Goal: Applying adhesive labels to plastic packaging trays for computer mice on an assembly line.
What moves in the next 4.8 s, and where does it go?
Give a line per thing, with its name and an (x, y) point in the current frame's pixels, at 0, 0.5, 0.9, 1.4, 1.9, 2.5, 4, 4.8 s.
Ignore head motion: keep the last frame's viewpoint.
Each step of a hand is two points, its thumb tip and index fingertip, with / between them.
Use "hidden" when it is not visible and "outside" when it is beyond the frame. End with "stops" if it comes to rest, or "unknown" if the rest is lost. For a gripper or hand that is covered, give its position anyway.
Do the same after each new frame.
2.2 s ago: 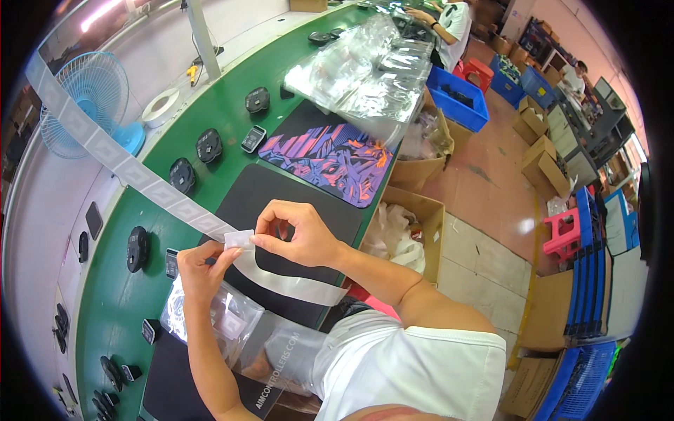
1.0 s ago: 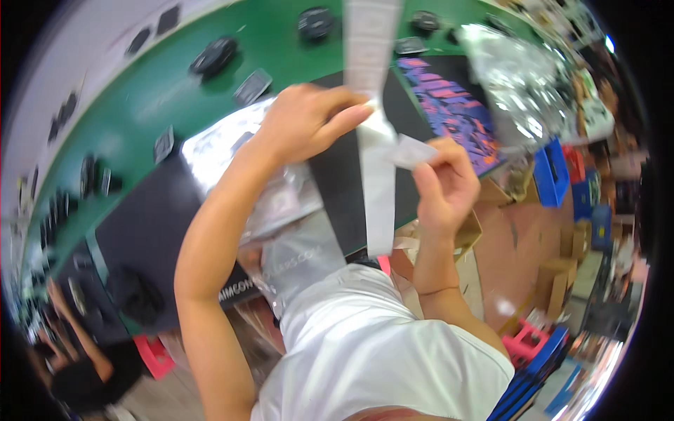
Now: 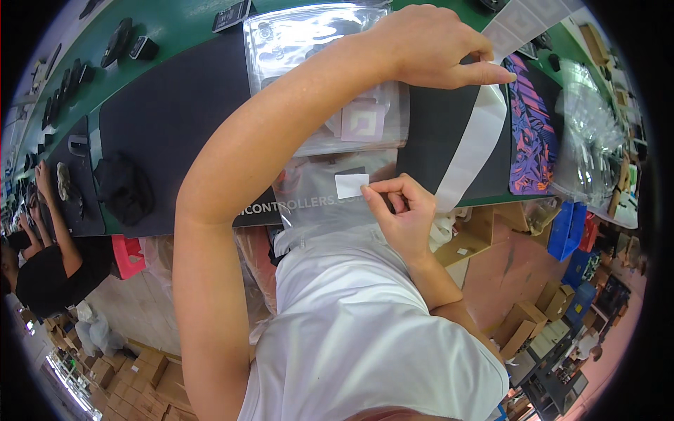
long white label backing strip: (492, 79) (459, 48) (475, 56) (449, 36) (455, 41) outside (502, 55) (518, 94)
small white adhesive label: (352, 185) (327, 172) (336, 170) (340, 168) (313, 175) hidden hidden hidden
clear plastic packaging sleeve: (337, 195) (337, 195) (337, 195) (337, 195) (320, 202) (359, 124) (316, 98) (328, 93)
left hand: (506, 74)/(471, 62) (450, 41)/(452, 33) (459, 44)/(462, 40) (441, 18)/(445, 21) (444, 15)/(445, 23) outside (450, 122)/(480, 30) (443, 152)/(521, 79)
right hand: (366, 188)/(375, 186) (328, 232)/(338, 169) (353, 246)/(342, 176) (355, 232)/(349, 231) (319, 177)/(333, 99) (324, 161)/(402, 69) (311, 144)/(338, 105) (328, 116)/(353, 101)

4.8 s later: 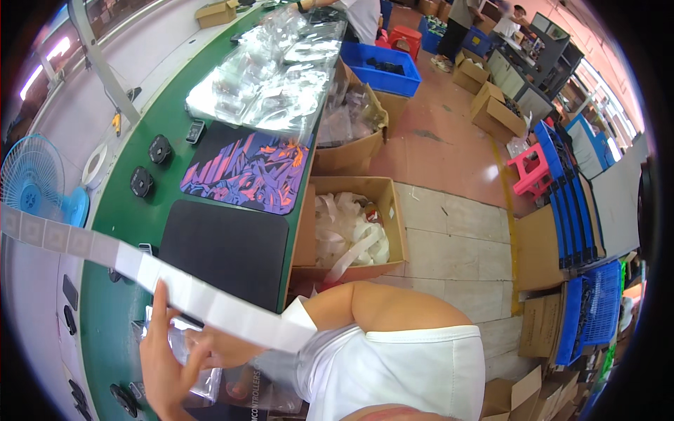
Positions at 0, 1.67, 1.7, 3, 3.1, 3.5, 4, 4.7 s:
long white label backing strip: (168, 282) (152, 285) (152, 286) (162, 302) (165, 303) (166, 299) (170, 294) (176, 291)
small white adhesive label: hidden (173, 298) (172, 300) (176, 312) (178, 313) (179, 309) (238, 389) (258, 401)
left hand: (204, 343)/(158, 283) (186, 313)/(161, 284) (185, 314)/(158, 283) (184, 316)/(178, 301) (184, 314)/(178, 299) (179, 316)/(177, 296) (168, 308)/(166, 283) (187, 308)/(170, 277)
right hand: (204, 366)/(200, 348) (191, 305)/(171, 282) (191, 306)/(171, 283) (186, 311)/(191, 300) (189, 311)/(193, 299) (190, 311)/(196, 300) (241, 382)/(241, 371) (257, 398)/(259, 387)

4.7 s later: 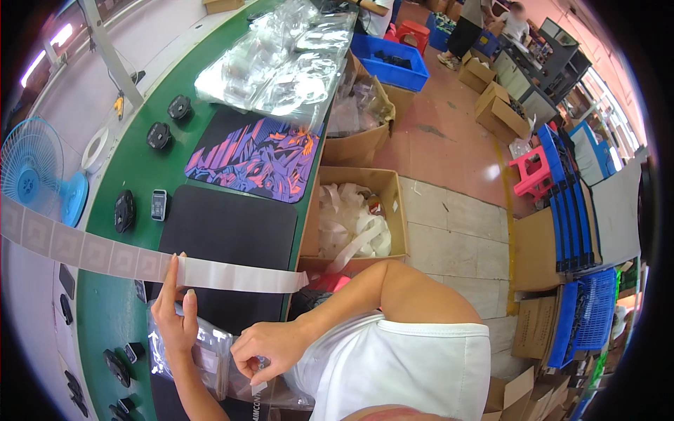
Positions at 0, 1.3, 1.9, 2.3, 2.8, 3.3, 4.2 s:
long white label backing strip: (181, 270) (177, 215) (177, 216) (175, 220) stops
small white adhesive label: (259, 387) hidden (272, 333) (271, 334) (272, 339) stops
left hand: (192, 288)/(176, 256) (216, 238)/(195, 214) (218, 239)/(196, 216) (217, 244)/(194, 220) (214, 248)/(192, 224) stops

